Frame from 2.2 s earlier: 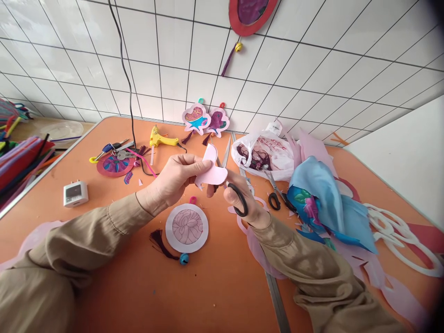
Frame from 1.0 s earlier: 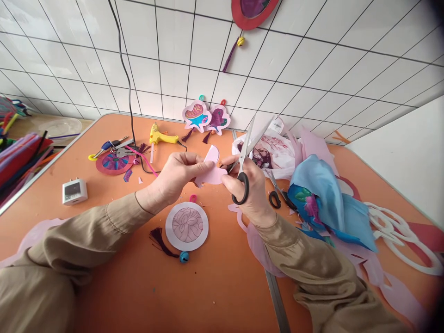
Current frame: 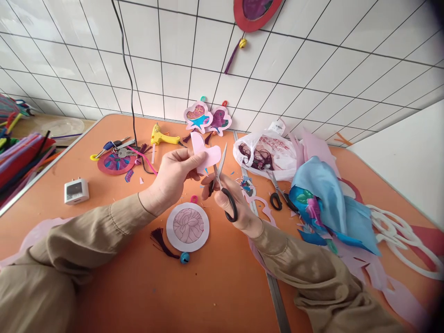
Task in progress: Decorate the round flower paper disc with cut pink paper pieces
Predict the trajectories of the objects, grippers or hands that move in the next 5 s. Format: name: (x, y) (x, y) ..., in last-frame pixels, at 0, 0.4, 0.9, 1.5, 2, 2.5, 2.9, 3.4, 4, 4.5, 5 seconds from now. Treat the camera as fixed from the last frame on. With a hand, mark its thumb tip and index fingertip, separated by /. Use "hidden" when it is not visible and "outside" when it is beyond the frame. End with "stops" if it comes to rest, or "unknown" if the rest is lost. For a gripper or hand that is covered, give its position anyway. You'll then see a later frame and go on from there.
left hand: (208, 153)/(201, 168) (211, 156)/(205, 172) (209, 155)/(206, 173) (210, 155)/(205, 173) (209, 156)/(204, 171) (209, 155)/(201, 168) (207, 154)/(199, 165) (206, 151)/(198, 161) (206, 150)/(201, 161) (208, 153)/(200, 158) (207, 152)/(199, 157)
right hand: (213, 192)/(207, 189) (214, 190)/(210, 191) (216, 191)/(212, 192) (217, 191)/(211, 190) (218, 191)/(210, 190) (217, 190)/(210, 191) (217, 190)/(211, 191) (215, 189)/(212, 191) (219, 192)/(219, 192) (221, 192)/(224, 193) (219, 192)/(225, 194)

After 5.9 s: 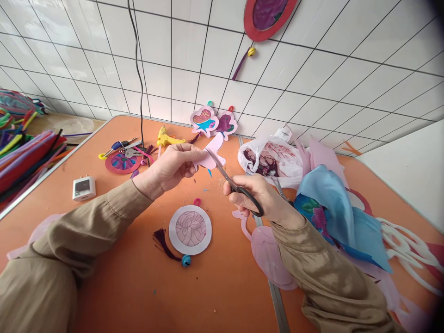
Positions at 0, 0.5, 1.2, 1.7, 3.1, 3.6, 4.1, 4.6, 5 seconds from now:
left hand: (208, 153)/(201, 159) (208, 154)/(198, 159) (210, 158)/(202, 160) (212, 160)/(202, 161) (212, 157)/(201, 163) (214, 160)/(205, 166) stops

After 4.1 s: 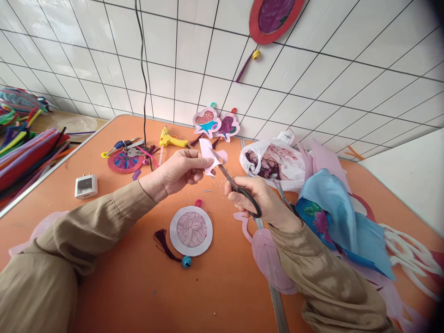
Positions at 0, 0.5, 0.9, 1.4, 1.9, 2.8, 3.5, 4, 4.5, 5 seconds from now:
small pink paper piece: (210, 157) (210, 157) (210, 157) (210, 157) (210, 157) (209, 158) (207, 161) (204, 162) stops
left hand: (216, 161)/(209, 167) (217, 161)/(211, 167) (216, 160)/(209, 167) (215, 159)/(210, 166) (214, 160)/(207, 166) (215, 162)/(204, 168) (212, 164)/(203, 168) (211, 163)/(200, 166) (209, 160)/(200, 163) (209, 163)/(202, 166)
right hand: (221, 197)/(230, 198) (220, 198)/(229, 198) (221, 197)/(229, 199) (220, 197)/(229, 199) (220, 199)/(231, 200) (221, 198)/(232, 200) (222, 204)/(233, 202) (223, 206)/(235, 203) (223, 204)/(235, 203) (225, 199)/(228, 202)

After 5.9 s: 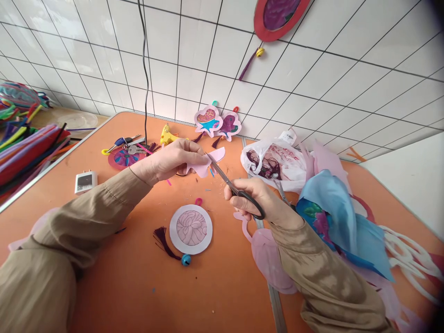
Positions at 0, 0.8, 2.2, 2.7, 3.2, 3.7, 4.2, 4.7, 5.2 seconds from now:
small pink paper piece: (203, 164) (204, 161) (204, 149) stops
left hand: (212, 163)/(201, 167) (212, 161)/(204, 166) (209, 151)/(207, 156) (212, 156)/(209, 160) (209, 157)/(206, 161) (211, 157)/(204, 160) stops

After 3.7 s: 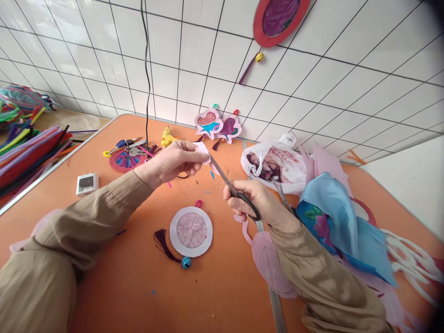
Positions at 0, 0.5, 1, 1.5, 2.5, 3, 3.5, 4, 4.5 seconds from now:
black-handled scissors: (230, 186) (229, 187) (228, 186) (229, 185) (229, 186) (232, 189) (240, 175) (254, 173) (256, 171)
small pink paper piece: (203, 152) (204, 153) (204, 154) (205, 154) (207, 162) (207, 162) (219, 184) (225, 179) (226, 175)
left hand: (211, 159)/(205, 163) (211, 161)/(202, 165) (210, 162)/(202, 166) (211, 159)/(202, 165) (212, 164)/(206, 172) (211, 163)/(204, 171) (224, 188)/(216, 200) (226, 193)/(217, 197) (231, 186)/(225, 190)
right hand: (221, 203)/(227, 202) (220, 206)/(226, 201) (219, 204)/(226, 202) (219, 203)/(227, 201) (220, 204)/(227, 202) (226, 209)/(231, 202) (217, 190)/(225, 173) (225, 179)/(234, 169) (225, 174)/(235, 168)

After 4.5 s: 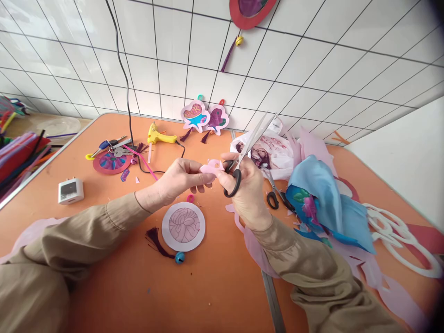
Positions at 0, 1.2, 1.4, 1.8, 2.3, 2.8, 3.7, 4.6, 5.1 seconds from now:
black-handled scissors: (240, 161) (212, 178) (213, 179) (216, 178) (216, 178) (216, 178) (215, 178) (215, 179) (226, 167)
small pink paper piece: (212, 168) (187, 147) (192, 155) (195, 161) stops
left hand: (217, 178)/(212, 183) (192, 148)/(192, 150) (198, 156)/(198, 158) (203, 163)/(200, 165) (203, 167)/(202, 169) stops
right hand: (210, 167)/(221, 160) (213, 190)/(205, 194) (210, 189)/(207, 192) (213, 189)/(211, 191) (212, 189)/(210, 191) (209, 190)/(211, 191) (207, 194)/(213, 192) (204, 197)/(213, 194) (208, 179)/(215, 169)

